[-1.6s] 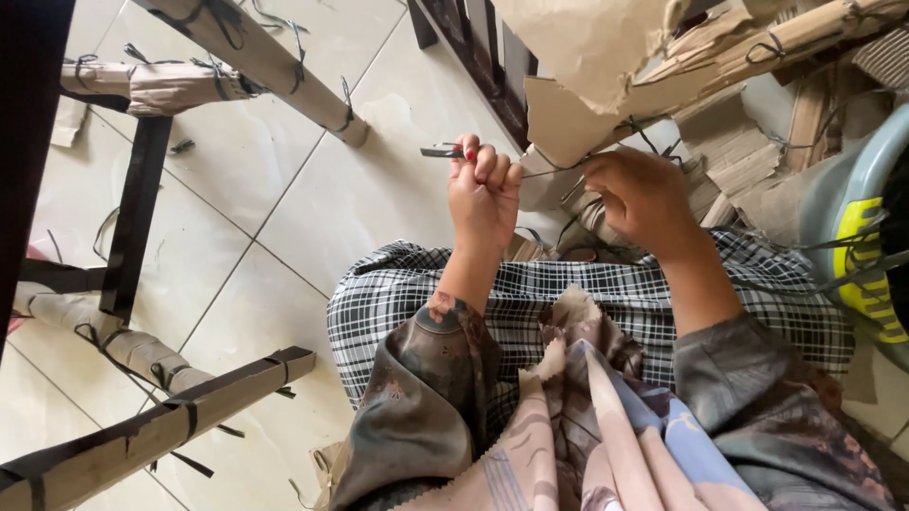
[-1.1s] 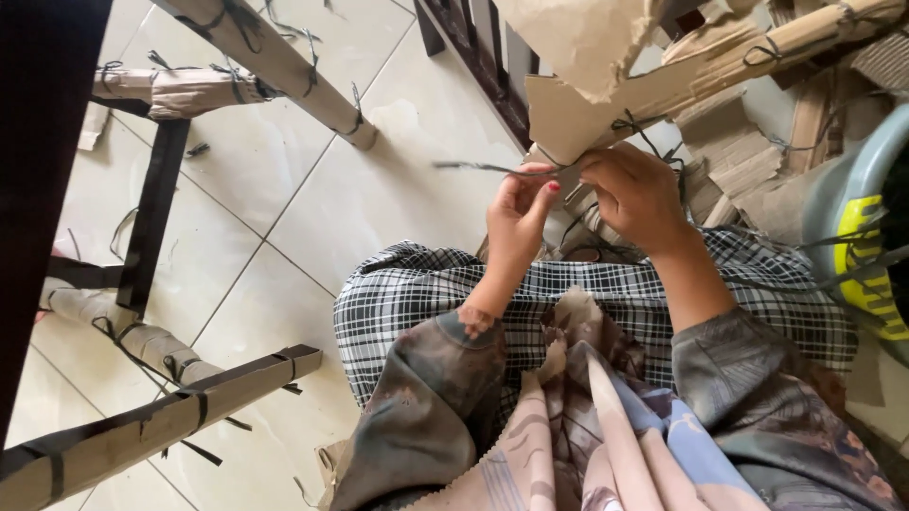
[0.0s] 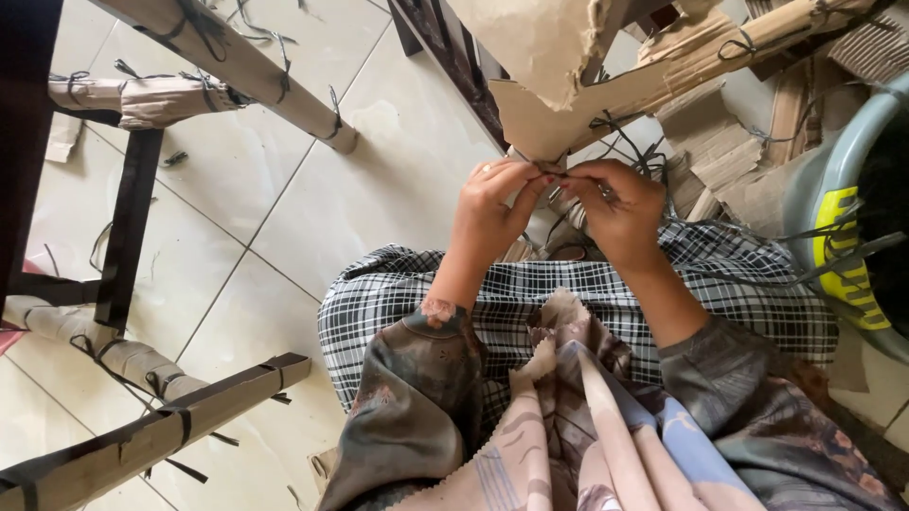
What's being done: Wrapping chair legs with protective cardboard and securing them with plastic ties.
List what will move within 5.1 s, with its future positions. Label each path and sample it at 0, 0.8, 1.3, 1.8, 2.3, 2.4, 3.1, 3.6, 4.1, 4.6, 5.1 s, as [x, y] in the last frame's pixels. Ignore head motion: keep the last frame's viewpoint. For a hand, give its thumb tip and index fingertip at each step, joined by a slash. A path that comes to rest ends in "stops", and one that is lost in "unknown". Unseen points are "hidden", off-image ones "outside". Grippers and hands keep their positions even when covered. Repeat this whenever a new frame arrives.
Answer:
black plastic tie: [551, 172] [559, 163] [556, 166] [552, 172] [561, 170] stops
black plastic tie: hidden hidden hidden hidden hidden hidden [552, 247] [554, 225] [571, 184] [703, 142] [728, 67]
brown cardboard wrapping piece: [544, 131] [544, 131] [544, 131] [544, 131] [544, 131] [544, 131] [544, 131] [544, 131] [544, 131] [555, 126] [565, 124]
left hand: [547, 178]/[543, 178] [550, 210]/[555, 163] [553, 185]/[513, 147] [545, 175]/[537, 184] [517, 168]/[509, 179] [515, 175]/[497, 179] [551, 300]/[538, 283] [548, 231]/[550, 227] [506, 184]/[510, 186] [560, 165]/[514, 115] [550, 154]/[513, 118]
right hand: [570, 172]/[568, 174] [562, 173]/[560, 175] [560, 168]/[556, 175] [556, 172]/[553, 169] [584, 166]/[588, 166] [615, 180]/[619, 177] [563, 221]/[565, 222] [559, 228]/[562, 221] [636, 196]/[633, 182] [805, 155]/[811, 139] [817, 107]/[814, 95]

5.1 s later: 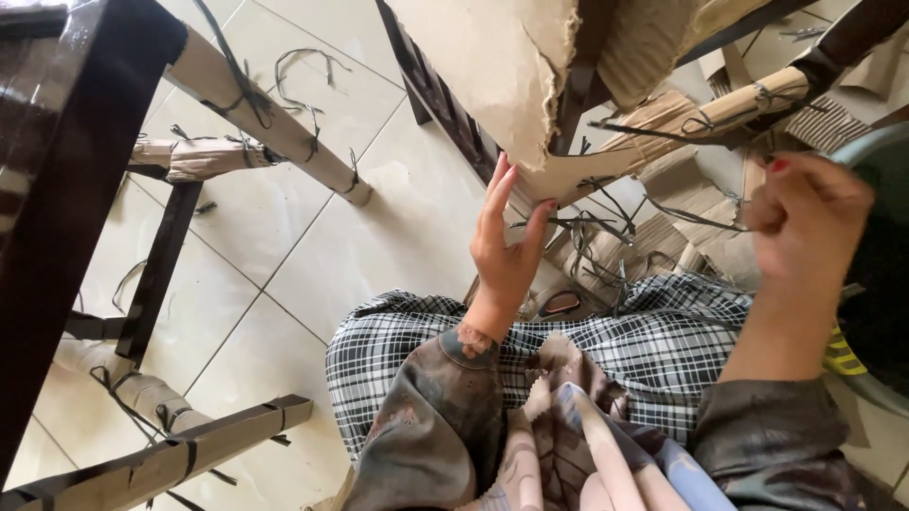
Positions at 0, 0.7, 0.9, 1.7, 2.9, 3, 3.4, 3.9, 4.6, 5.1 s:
black plastic tie: [696, 139] [604, 128] [591, 138] [712, 133] [689, 138] [689, 138] [624, 137] [596, 156] hidden hidden
brown cardboard wrapping piece: [557, 182] [546, 183] [546, 183] [552, 187] [546, 199] [547, 198] [545, 200] [546, 201] [540, 219] [541, 211]
left hand: [544, 206]/[513, 176] [494, 197]/[480, 181] [495, 195]/[464, 171] [540, 219]/[510, 180] [546, 226]/[514, 184] [545, 227]/[513, 186] [542, 226]/[514, 187] [519, 223]/[501, 190] [514, 230]/[507, 223] [526, 231]/[492, 184]
right hand: [773, 172]/[769, 163] [627, 153]/[615, 137] [613, 153]/[605, 148] [765, 130]/[756, 137] [737, 122]/[738, 131] [736, 118]/[734, 135] [679, 136]/[675, 155] [612, 165]/[622, 174] [705, 139]/[726, 162] [661, 138]/[688, 159]

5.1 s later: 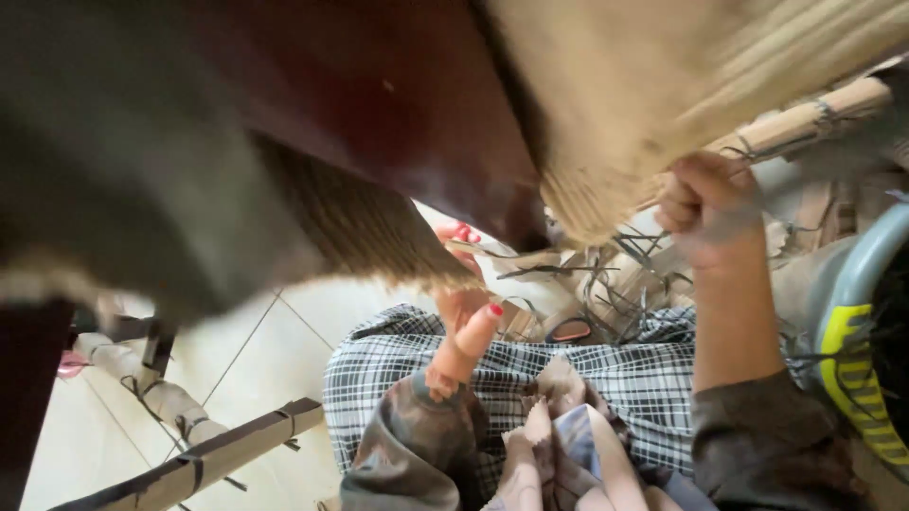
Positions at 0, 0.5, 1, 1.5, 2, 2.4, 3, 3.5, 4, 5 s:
black plastic tie: hidden [643, 157] [629, 149] [630, 135] [582, 166] [561, 175] [500, 231] [474, 229] [466, 269] [603, 255]
brown cardboard wrapping piece: [518, 264] [524, 249] [524, 246] [523, 250] [514, 255] [530, 237] [530, 237] [530, 237] [523, 237] [537, 264]
left hand: [499, 289]/[462, 237] [495, 295]/[456, 227] [497, 273]/[444, 222] [454, 303]/[433, 299] [439, 318]/[423, 310] [456, 282]/[422, 247] [491, 233]/[494, 229] [455, 252]/[468, 255] [486, 296]/[480, 295] [530, 298]/[553, 283]
right hand: [674, 165]/[705, 191] [670, 160]/[655, 168] [662, 154]/[646, 160] [650, 140]/[636, 150] [608, 168]/[595, 177] [582, 174]/[574, 184] [589, 212]/[586, 207] [596, 231]/[595, 222] [512, 226]/[614, 217] [669, 252]/[686, 242]

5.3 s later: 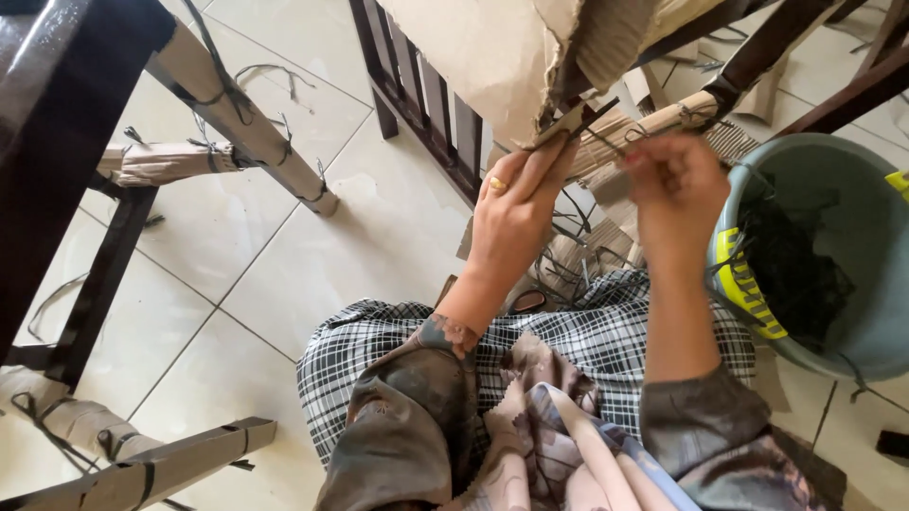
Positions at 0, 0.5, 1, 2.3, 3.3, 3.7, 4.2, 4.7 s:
black plastic tie: [606, 142] [593, 145] [607, 151] [499, 153] [522, 171] [531, 168] [513, 159] [531, 161]
brown cardboard wrapping piece: [551, 138] [539, 140] [551, 135] [530, 160] [518, 237] stops
left hand: [554, 166]/[576, 144] [559, 171]/[577, 156] [559, 178]/[573, 156] [517, 160]/[505, 163] [478, 182]/[488, 191] [496, 225]/[499, 230] [451, 186]/[457, 187] [522, 178]/[512, 159]
right hand: [639, 152]/[644, 150] [560, 194]/[559, 203] [657, 169]/[660, 166] [549, 175]/[533, 183] [560, 152]/[557, 158] [556, 144]/[559, 143] [552, 130]/[555, 131] [553, 134]/[557, 132]

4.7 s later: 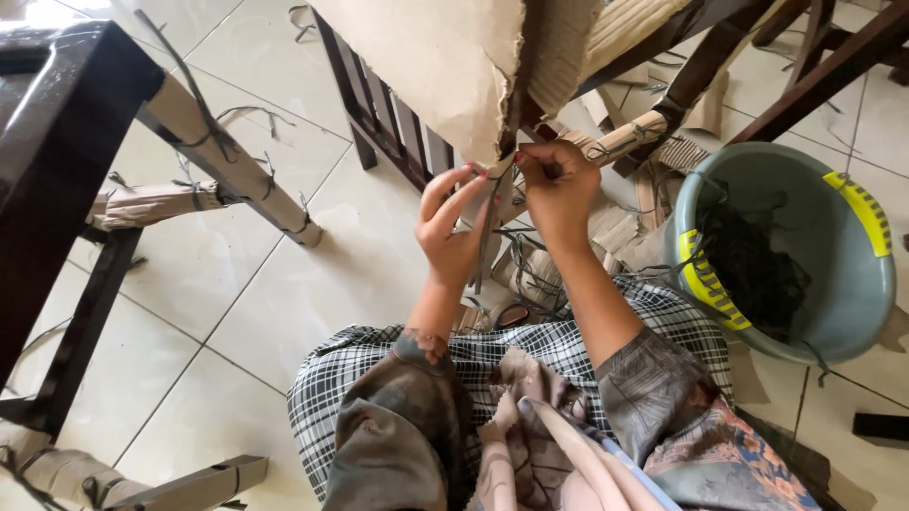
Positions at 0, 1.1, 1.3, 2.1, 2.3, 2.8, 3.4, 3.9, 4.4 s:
left hand: [493, 194]/[482, 176] [499, 190]/[512, 175] [497, 187]/[509, 181] [501, 189]/[503, 182] [494, 186]/[498, 180] [493, 183]/[478, 168] [497, 217]/[500, 184] [492, 190]/[480, 176] [472, 194]/[458, 194]
right hand: [518, 152]/[521, 150] [492, 194]/[491, 203] [513, 181]/[505, 180] [515, 189]/[512, 185] [513, 187]/[508, 185] [501, 191]/[502, 187] [512, 180]/[506, 186] [507, 188]/[507, 184] [534, 190]/[541, 172]

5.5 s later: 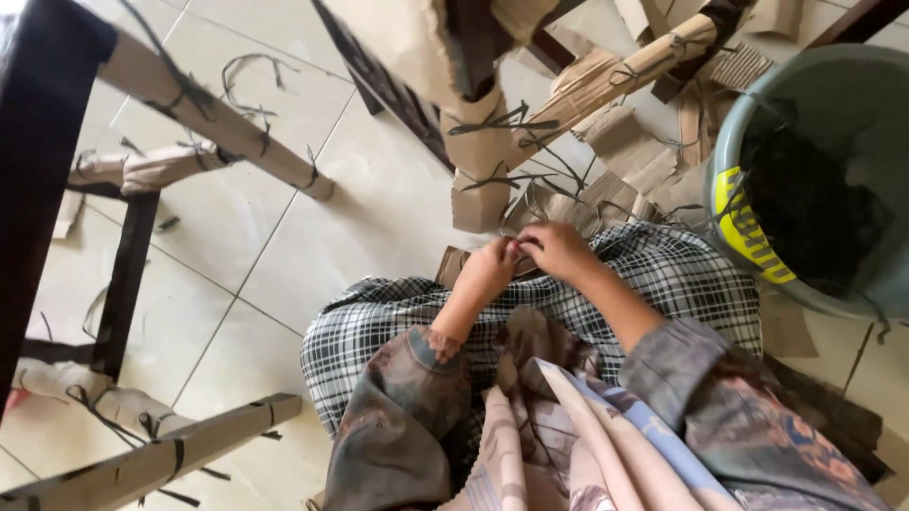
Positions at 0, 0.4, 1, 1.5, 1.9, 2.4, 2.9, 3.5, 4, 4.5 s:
black plastic tie: [516, 241] [511, 238] [528, 212] [552, 205] [581, 193] [547, 188] [509, 182] [459, 205] [509, 217] [497, 237]
left hand: [520, 246]/[516, 249] [504, 226]/[503, 222] [481, 204]/[481, 201] [490, 234]/[466, 234] [501, 210]/[465, 199] [497, 223]/[462, 198] [446, 221]/[433, 192] [443, 216]/[446, 207] [466, 246]/[470, 245] [491, 231]/[500, 228]
right hand: [522, 246]/[517, 240] [533, 260]/[529, 255] [566, 217]/[562, 213] [586, 210]/[587, 205] [597, 200]/[601, 196] [562, 189]/[564, 182] [532, 180]/[523, 178] [527, 194]/[525, 191] [522, 226]/[519, 223] [510, 258]/[515, 260]

